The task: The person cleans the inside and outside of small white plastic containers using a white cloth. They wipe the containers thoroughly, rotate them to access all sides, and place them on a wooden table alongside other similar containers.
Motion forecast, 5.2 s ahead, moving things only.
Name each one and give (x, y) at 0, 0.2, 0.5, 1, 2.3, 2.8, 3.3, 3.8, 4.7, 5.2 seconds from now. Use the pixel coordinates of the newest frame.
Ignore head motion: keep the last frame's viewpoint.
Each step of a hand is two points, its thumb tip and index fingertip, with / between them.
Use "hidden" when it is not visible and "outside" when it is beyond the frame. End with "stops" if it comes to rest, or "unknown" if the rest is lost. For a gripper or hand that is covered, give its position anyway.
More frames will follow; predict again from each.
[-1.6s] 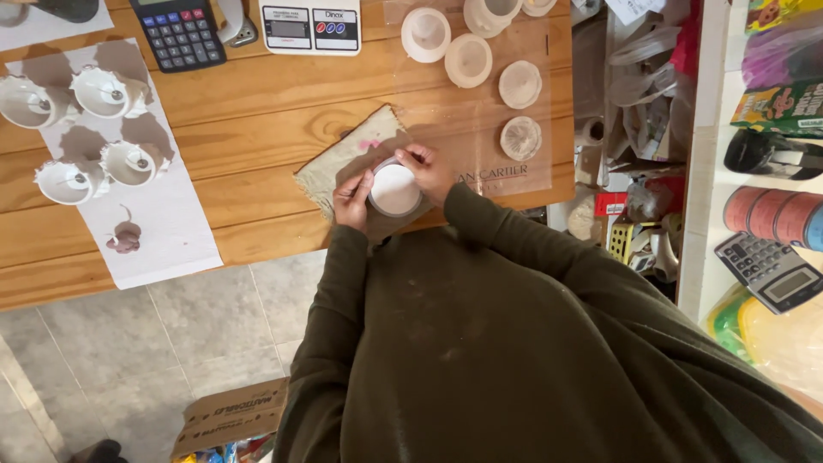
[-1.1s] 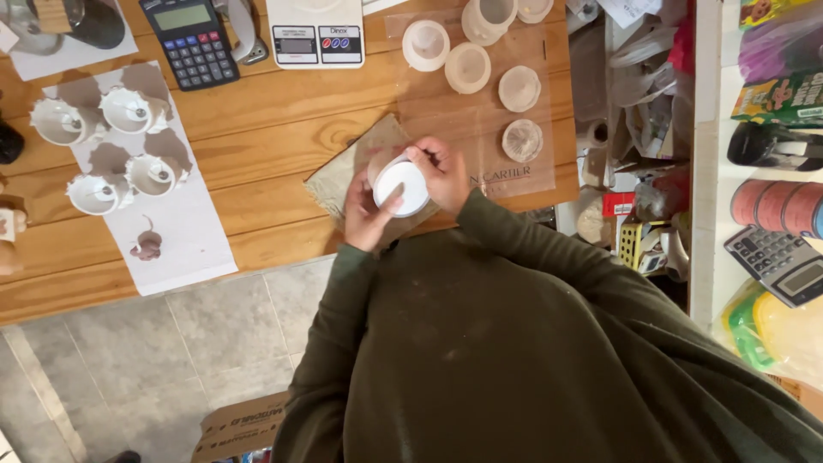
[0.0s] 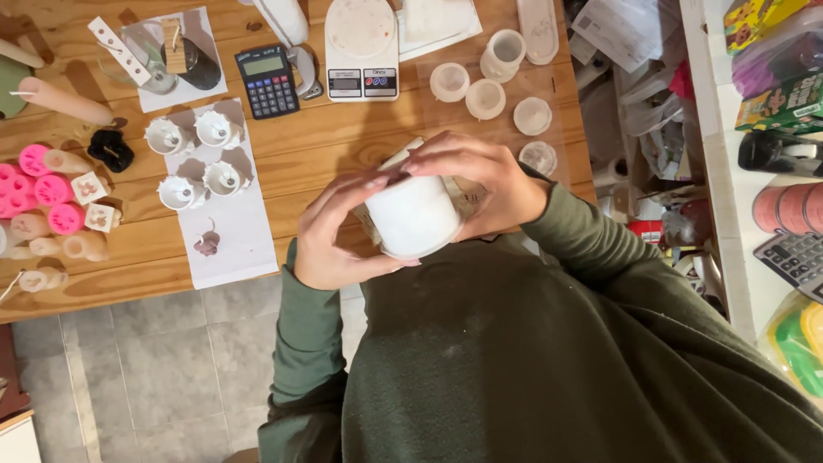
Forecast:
small white round container: (413, 216) (409, 186) (415, 191) (423, 215) (424, 200) (426, 200) (420, 205) (421, 184) (466, 184) (465, 189)
left hand: (415, 254)/(379, 181) (398, 226)/(345, 194) (397, 210)/(362, 231) (402, 225)/(374, 257) (403, 194)/(406, 218) (400, 197)/(406, 211) (395, 195)/(399, 214) (392, 179)/(399, 201) (488, 206)/(450, 164) (472, 210)/(435, 173)
right hand: (433, 244)/(411, 166) (415, 223)/(411, 137) (416, 213)/(403, 143) (441, 230)/(396, 171) (427, 193)/(438, 183) (413, 172)/(416, 172) (411, 170)/(417, 177) (416, 151)/(416, 152) (476, 208)/(462, 155) (480, 211)/(466, 154)

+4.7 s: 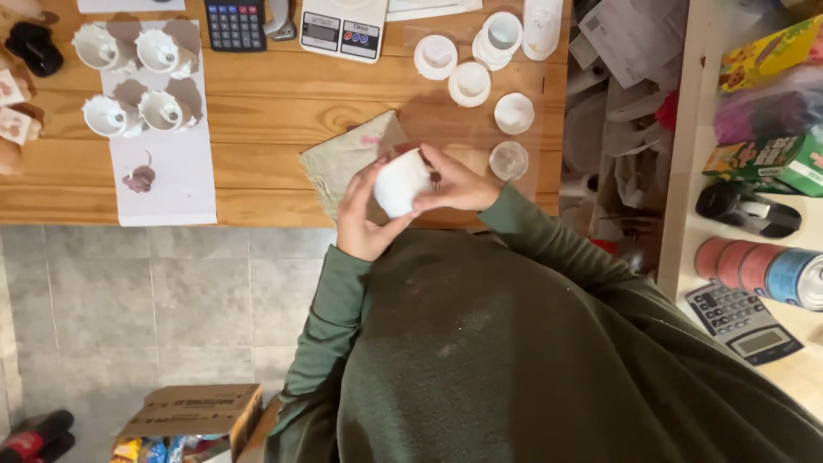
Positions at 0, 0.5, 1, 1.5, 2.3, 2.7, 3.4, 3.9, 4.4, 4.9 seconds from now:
small white round container: (403, 184) (401, 189) (391, 178) (396, 187) (394, 179) (398, 183) (397, 187) (399, 227) (423, 283) (432, 303)
left hand: (420, 212)/(385, 162) (407, 212)/(370, 167) (365, 170)/(371, 160) (394, 179)/(389, 165) (379, 167)/(370, 188) (373, 170)/(376, 192) (372, 173)/(371, 175) (369, 231)/(377, 224) (404, 303)/(391, 300) (426, 323)/(406, 319)
right hand: (409, 212)/(409, 150) (415, 214)/(407, 153) (390, 193)/(378, 164) (411, 173)/(407, 165) (385, 158)/(390, 151) (385, 151)/(392, 151) (391, 153)/(396, 157) (402, 209)/(396, 199) (444, 320)/(413, 271) (430, 324)/(429, 290)

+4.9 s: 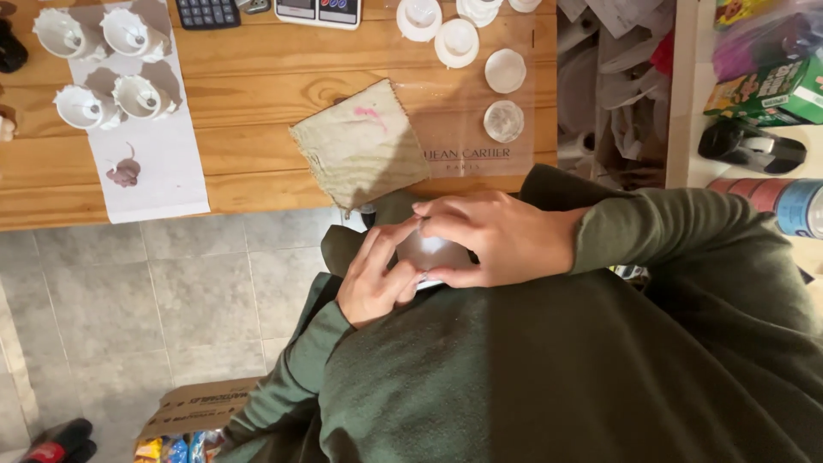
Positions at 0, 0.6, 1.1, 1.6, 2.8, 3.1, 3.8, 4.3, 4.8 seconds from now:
small white round container: (431, 253) (429, 252) (427, 267) (428, 263) (430, 263) (430, 267) (426, 272) (437, 265) (433, 264)
left hand: (426, 273)/(405, 274) (428, 275)/(402, 277) (448, 300)/(434, 240) (432, 282)/(436, 246) (445, 298)/(441, 226) (458, 306)/(448, 219) (446, 301)/(439, 250) (422, 292)/(431, 248) (427, 287)/(434, 245)
right hand: (430, 274)/(427, 239) (453, 279)/(492, 259) (454, 292)/(490, 279) (440, 281)/(485, 268) (460, 289)/(480, 276) (461, 293)/(483, 281) (445, 291)/(488, 279) (441, 303)/(488, 270) (456, 268)/(476, 260)

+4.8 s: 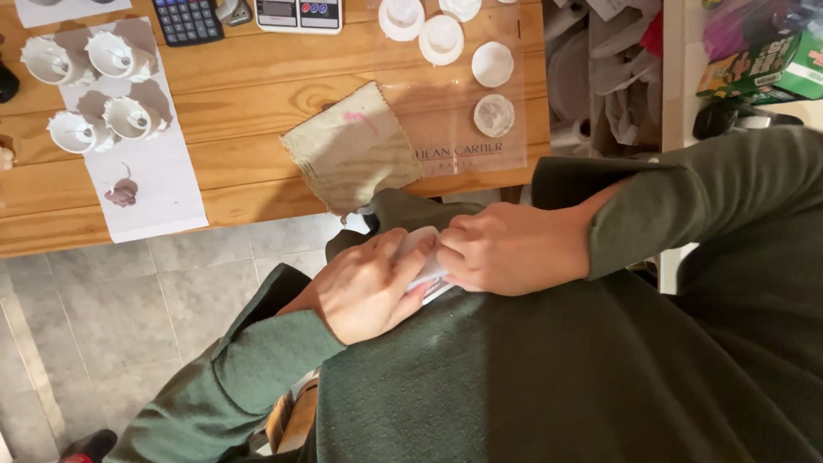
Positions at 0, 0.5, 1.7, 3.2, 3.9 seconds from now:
small white round container: (427, 264) (436, 285) (419, 219) (357, 127) (366, 145)
left hand: (423, 286)/(428, 244) (436, 315)/(445, 284) (368, 253)/(385, 216) (353, 146)/(338, 133) (396, 163)/(348, 139)
right hand: (449, 266)/(469, 257) (468, 312)/(489, 290) (454, 251)/(421, 150) (371, 151)/(385, 123) (370, 144)/(367, 121)

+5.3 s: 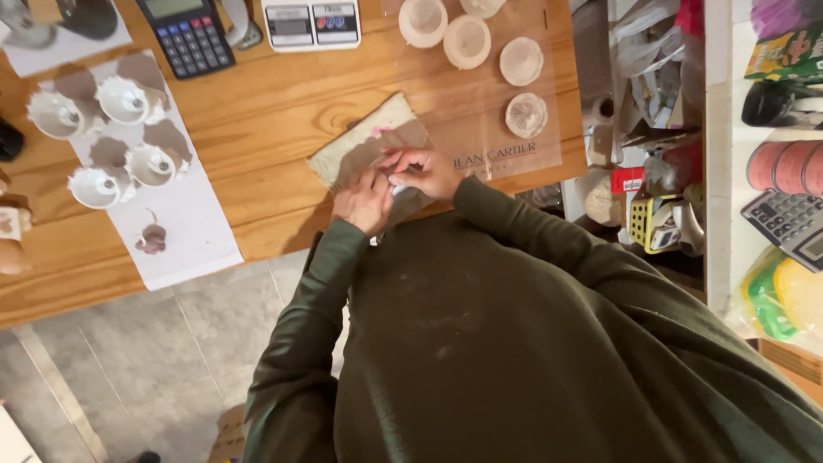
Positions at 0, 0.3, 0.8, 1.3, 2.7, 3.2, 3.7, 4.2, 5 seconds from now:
small white round container: (396, 184) (393, 186) (390, 182) (388, 184) (391, 181) (388, 182) (389, 180) (383, 175) (372, 163)
left hand: (393, 188)/(385, 172) (393, 190)/(385, 187) (392, 189)/(384, 189) (392, 193)/(385, 189) (394, 195)/(392, 189) (398, 198)/(379, 188) (404, 202)/(380, 162) (373, 173)/(363, 154) (351, 164)/(355, 184)
right hand: (386, 185)/(388, 178) (386, 185)/(387, 178) (398, 181)/(402, 171) (397, 182)/(397, 170) (400, 195)/(397, 185) (395, 188)/(398, 182) (394, 187)/(396, 179) (400, 173)/(405, 157) (388, 148)/(403, 163)

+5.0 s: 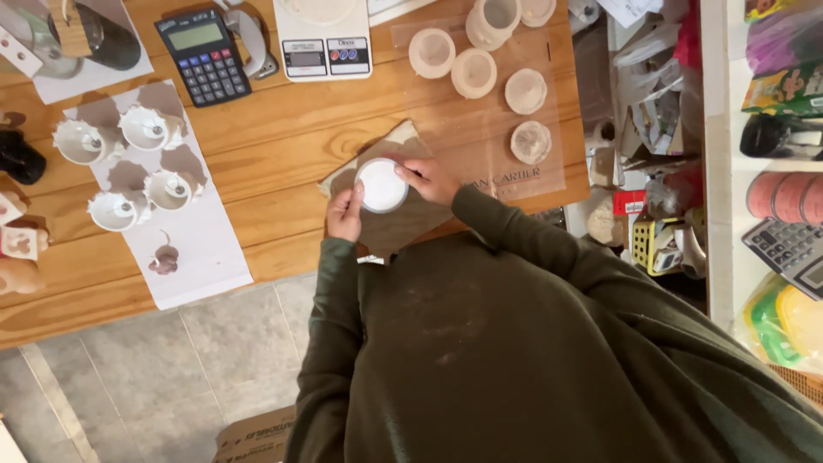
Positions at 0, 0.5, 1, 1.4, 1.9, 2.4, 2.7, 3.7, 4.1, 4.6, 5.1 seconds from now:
small white round container: (381, 185) (383, 187) (382, 188) (382, 182) (388, 184) (400, 186) (397, 187) (410, 189) (410, 188) (406, 184) (402, 185)
left hand: (360, 186)/(364, 205) (358, 190)/(365, 216) (352, 192)/(356, 216) (355, 189)/(362, 206) (366, 198)/(364, 198) (391, 213)/(376, 215) (389, 211)/(372, 207) (401, 209)/(391, 211) (403, 203)/(392, 209) (399, 197)/(390, 206) (402, 192)/(391, 200)
right hand: (397, 171)/(411, 186) (406, 167)/(409, 181) (405, 163)/(410, 178) (409, 166)/(412, 181) (407, 209)/(418, 200) (406, 211)/(404, 161) (404, 210)/(397, 176) (406, 211)/(401, 179) (404, 215)/(400, 183) (410, 206)/(406, 173) (403, 187)/(411, 176)

